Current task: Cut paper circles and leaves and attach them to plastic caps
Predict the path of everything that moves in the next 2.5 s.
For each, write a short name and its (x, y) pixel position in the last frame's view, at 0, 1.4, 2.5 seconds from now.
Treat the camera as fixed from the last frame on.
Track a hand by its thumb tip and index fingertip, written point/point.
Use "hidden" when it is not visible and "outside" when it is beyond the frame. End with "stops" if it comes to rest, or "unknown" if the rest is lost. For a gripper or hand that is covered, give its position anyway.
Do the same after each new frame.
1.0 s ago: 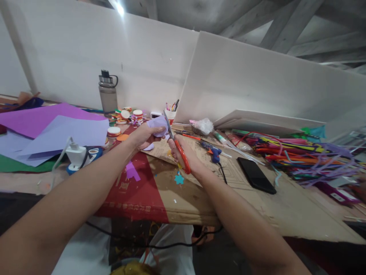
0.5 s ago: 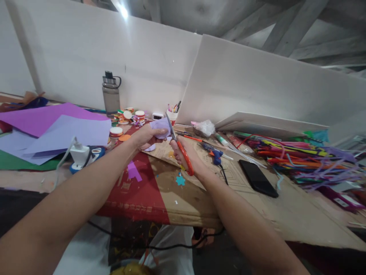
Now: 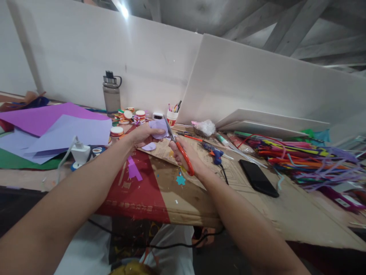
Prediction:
left hand: (167, 133)/(165, 130) (171, 127)/(168, 125) (167, 131)/(165, 126)

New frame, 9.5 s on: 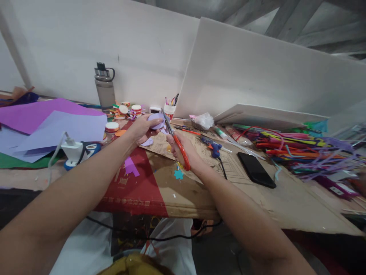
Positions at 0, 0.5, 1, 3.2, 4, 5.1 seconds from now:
scissors with red and yellow handles: (175, 139) (176, 138) (176, 137) (177, 138) (182, 143) (186, 147)
lavender paper circle: (156, 121) (159, 124) (159, 124) (158, 126) (148, 139) (146, 142)
left hand: (165, 121)/(162, 119) (167, 124)/(165, 121) (167, 126)/(166, 122) (166, 125)/(163, 122) (150, 134)/(154, 134) (154, 128)/(157, 128)

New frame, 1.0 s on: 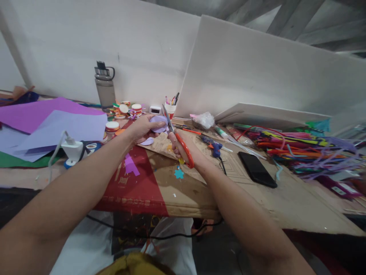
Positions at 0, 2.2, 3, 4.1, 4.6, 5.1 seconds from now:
scissors with red and yellow handles: (177, 137) (178, 137) (182, 143) (186, 146) stops
lavender paper circle: (159, 123) (158, 125) (149, 138) (146, 142) stops
curved lavender paper scrap: hidden (164, 148) (164, 148) (160, 145) (160, 142) (128, 194)
left hand: (167, 125)/(166, 121) (166, 124)/(163, 121) (150, 134)/(154, 133) (154, 128)/(157, 127) (161, 125)/(161, 132) (144, 108)/(146, 114)
right hand: (167, 134)/(170, 140) (167, 134)/(173, 142) (176, 143)/(182, 142) (168, 151)/(165, 153) (163, 145)/(163, 150) (138, 195)/(142, 196)

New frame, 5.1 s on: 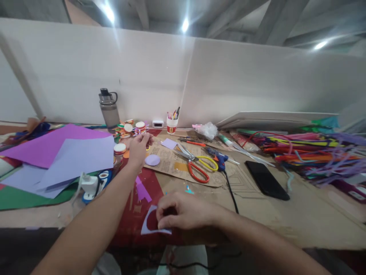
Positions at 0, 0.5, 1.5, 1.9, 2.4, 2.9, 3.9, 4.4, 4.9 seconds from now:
scissors with red and yellow handles: (193, 160) (193, 160) (193, 160) (193, 160) (193, 160) (193, 160) (193, 160) (191, 160) (187, 143)
lavender paper circle: (152, 160) (152, 160) (152, 160) (156, 157) (160, 156) (157, 160) stops
curved lavender paper scrap: (147, 228) (160, 246) (160, 246) (160, 246) (160, 246) hidden hidden hidden hidden
small lavender paper square: (169, 144) (166, 143) (175, 139) (175, 145) (178, 150) (173, 152) (152, 138) (152, 139) (153, 143)
left hand: (151, 134)/(152, 138) (146, 135)/(148, 138) (155, 150)/(153, 147) (157, 161)/(157, 155) (157, 159)/(162, 149) (159, 151)/(157, 149) (152, 138)/(150, 135) (150, 139)/(148, 137) (155, 141)/(153, 138)
right hand: (158, 232)/(161, 231) (163, 155)/(162, 156) (176, 134)/(175, 135) (178, 139)/(179, 140) (182, 147)/(180, 146) (179, 147)/(180, 147) (193, 159)/(194, 156) (193, 167)/(193, 158) (181, 148)/(178, 135)

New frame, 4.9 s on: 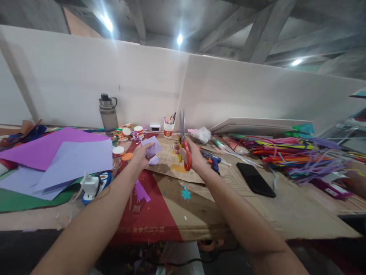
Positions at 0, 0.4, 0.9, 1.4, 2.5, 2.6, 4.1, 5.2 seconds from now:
scissors with red and yellow handles: (184, 144) (178, 158) (180, 159) stops
small lavender paper square: (152, 146) (153, 144) (160, 146) (160, 147) (161, 148) (162, 149) (163, 149) (162, 146)
left hand: (155, 143)/(152, 140) (156, 140)/(152, 137) (166, 143)/(161, 141) (166, 142)/(161, 140) (167, 144)/(163, 143) (168, 145)/(164, 143) (170, 147)/(166, 144) (165, 143)/(163, 142)
right hand: (179, 149)/(175, 138) (172, 160)/(170, 155) (170, 160)/(175, 163) stops

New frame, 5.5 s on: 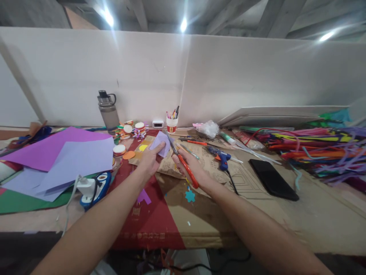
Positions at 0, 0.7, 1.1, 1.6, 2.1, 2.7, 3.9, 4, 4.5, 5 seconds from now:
left hand: (167, 143)/(163, 140) (169, 145)/(165, 142) (168, 146)/(165, 142) (166, 142)/(163, 140) (170, 144)/(167, 142) (169, 145)/(166, 142) (168, 142)/(165, 142) (170, 143)/(166, 143) (169, 144)/(167, 145) (169, 146)/(167, 146)

